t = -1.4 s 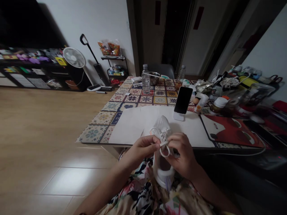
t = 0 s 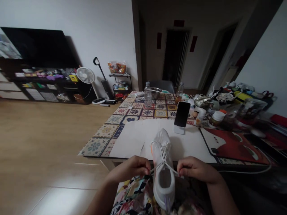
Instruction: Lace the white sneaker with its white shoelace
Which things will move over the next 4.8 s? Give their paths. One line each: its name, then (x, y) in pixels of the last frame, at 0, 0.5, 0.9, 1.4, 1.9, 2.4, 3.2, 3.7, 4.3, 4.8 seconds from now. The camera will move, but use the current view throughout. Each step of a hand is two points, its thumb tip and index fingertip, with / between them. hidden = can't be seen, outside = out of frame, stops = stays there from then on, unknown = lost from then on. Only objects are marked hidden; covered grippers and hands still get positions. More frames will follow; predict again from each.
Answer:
white sneaker: (163, 166) (165, 163) (166, 162) (167, 162) (166, 161) (167, 159) (166, 161) (166, 163) (165, 164) (162, 166)
white shoelace: (164, 162) (165, 158) (164, 158) (167, 158) (164, 159) (166, 156) (162, 163) (169, 166) (166, 170) (166, 162)
left hand: (152, 173)/(148, 177) (156, 163)/(155, 167) (165, 163)/(163, 157) (167, 162)/(162, 165) (164, 162)/(163, 160) (165, 161)/(162, 161) (163, 166)/(160, 164) (164, 170)/(165, 167) (165, 174)/(165, 175) (137, 170)/(136, 174)
right hand: (180, 175)/(182, 179) (172, 162)/(171, 165) (165, 161)/(164, 163) (169, 156)/(167, 156) (165, 164)/(166, 165) (165, 165)/(163, 166) (165, 167)/(167, 170) (178, 169)/(175, 171) (168, 177)/(170, 177) (212, 153)/(210, 163)

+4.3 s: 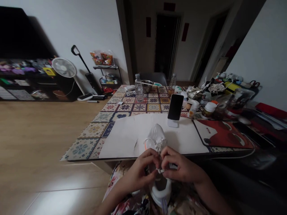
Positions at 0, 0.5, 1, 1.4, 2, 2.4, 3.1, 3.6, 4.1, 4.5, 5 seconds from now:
white sneaker: (159, 161) (155, 165) (154, 165) (157, 164) (157, 156) (156, 155) (156, 165) (158, 165) stops
white shoelace: (160, 167) (159, 160) (158, 160) (163, 160) (169, 168) (161, 166) (161, 157) (160, 160) (159, 160) (159, 159) (161, 158)
left hand: (159, 172)/(159, 172) (126, 175)/(127, 176) (119, 169)/(124, 166) (162, 182)/(163, 167) (167, 176)/(168, 179) (163, 174)/(165, 173) (144, 151)/(144, 155) (142, 154)/(143, 158) (144, 166)/(139, 168) (155, 166)/(157, 168) (163, 163)/(159, 160)
right hand: (162, 175)/(164, 174) (207, 147)/(204, 155) (206, 140)/(205, 145) (179, 161)/(177, 161) (173, 167)/(173, 174) (170, 169)/(165, 167) (186, 159)/(184, 163) (175, 159)/(179, 167) (174, 165)/(176, 166) (165, 159)/(164, 162) (160, 162)/(161, 162)

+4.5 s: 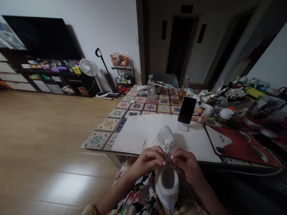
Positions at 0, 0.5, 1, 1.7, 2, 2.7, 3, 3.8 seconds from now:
white shoelace: (168, 159) (169, 159) (168, 156) (168, 156) (164, 161) (169, 161) (170, 162) (169, 167)
left hand: (164, 165)/(164, 168) (171, 164)/(167, 161) (169, 162)/(166, 161) (169, 163)/(165, 165) (164, 153)/(158, 158) (166, 174)/(163, 162) (168, 178)/(168, 164) (165, 171)/(166, 168)
right hand: (174, 161)/(172, 163) (168, 162)/(169, 163) (171, 161)/(168, 156) (170, 163)/(166, 165) (169, 176)/(169, 176) (174, 167)/(171, 169) (174, 165)/(171, 169) (175, 167)/(171, 170)

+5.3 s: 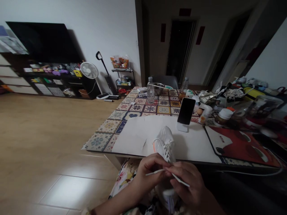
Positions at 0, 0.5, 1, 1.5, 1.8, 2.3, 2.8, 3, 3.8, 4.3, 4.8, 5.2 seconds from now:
white sneaker: (165, 159) (166, 159) (165, 161) (166, 163) (166, 165) stops
white shoelace: (168, 169) (169, 166) (169, 168) (168, 165) (171, 159) (167, 160) (167, 162) (168, 161) (168, 159) (169, 156) (168, 159) (168, 156)
left hand: (171, 175)/(169, 170) (175, 182)/(172, 182) (170, 173)/(170, 173) (169, 168)/(166, 168) (157, 152)/(154, 155) (146, 147)/(146, 154) (155, 163)/(150, 166) (153, 162)/(151, 165) (169, 163)/(166, 162) (169, 161)/(165, 162) (169, 161)/(167, 162) (168, 158)/(164, 163)
right hand: (172, 179)/(165, 172) (177, 167)/(178, 169) (170, 173)/(169, 172) (171, 175)/(164, 170) (192, 167)/(188, 172) (186, 162)/(189, 171) (178, 166)/(181, 170) (185, 168)/(181, 172) (169, 162)/(168, 164) (171, 159)/(170, 156) (169, 163)/(168, 164) (169, 164)/(165, 165)

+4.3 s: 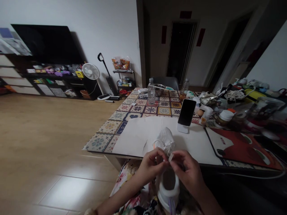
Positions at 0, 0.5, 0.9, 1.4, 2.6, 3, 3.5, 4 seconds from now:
white shoelace: (170, 158) (169, 161) (168, 158) (168, 159) (172, 167) (171, 168) (168, 171) (170, 165)
left hand: (170, 163)/(166, 164) (169, 163)/(168, 164) (169, 160)/(165, 165) (168, 152)/(164, 158) (166, 171)/(168, 168) (166, 171)/(166, 170) (155, 182)/(153, 183) (116, 168)/(116, 175)
right hand: (172, 161)/(171, 157) (170, 164)/(168, 166) (170, 166)/(165, 166) (167, 183)/(170, 186) (203, 208)/(190, 209) (174, 169)/(171, 170) (175, 172)/(174, 176) (192, 175)/(188, 178)

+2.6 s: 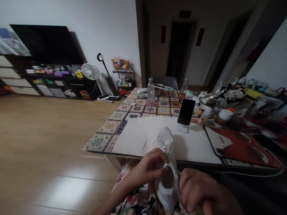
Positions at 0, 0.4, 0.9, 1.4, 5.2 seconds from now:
white shoelace: (171, 166) (170, 167) (168, 170) (169, 164) (159, 150)
left hand: (165, 170)/(167, 167) (166, 170)/(166, 169) (155, 180)/(153, 181) (115, 167)/(116, 173) (173, 182)/(172, 181)
right hand: (202, 205)/(189, 206) (174, 168)/(170, 169) (174, 171)/(174, 175) (191, 174)/(188, 177) (178, 172)/(180, 161)

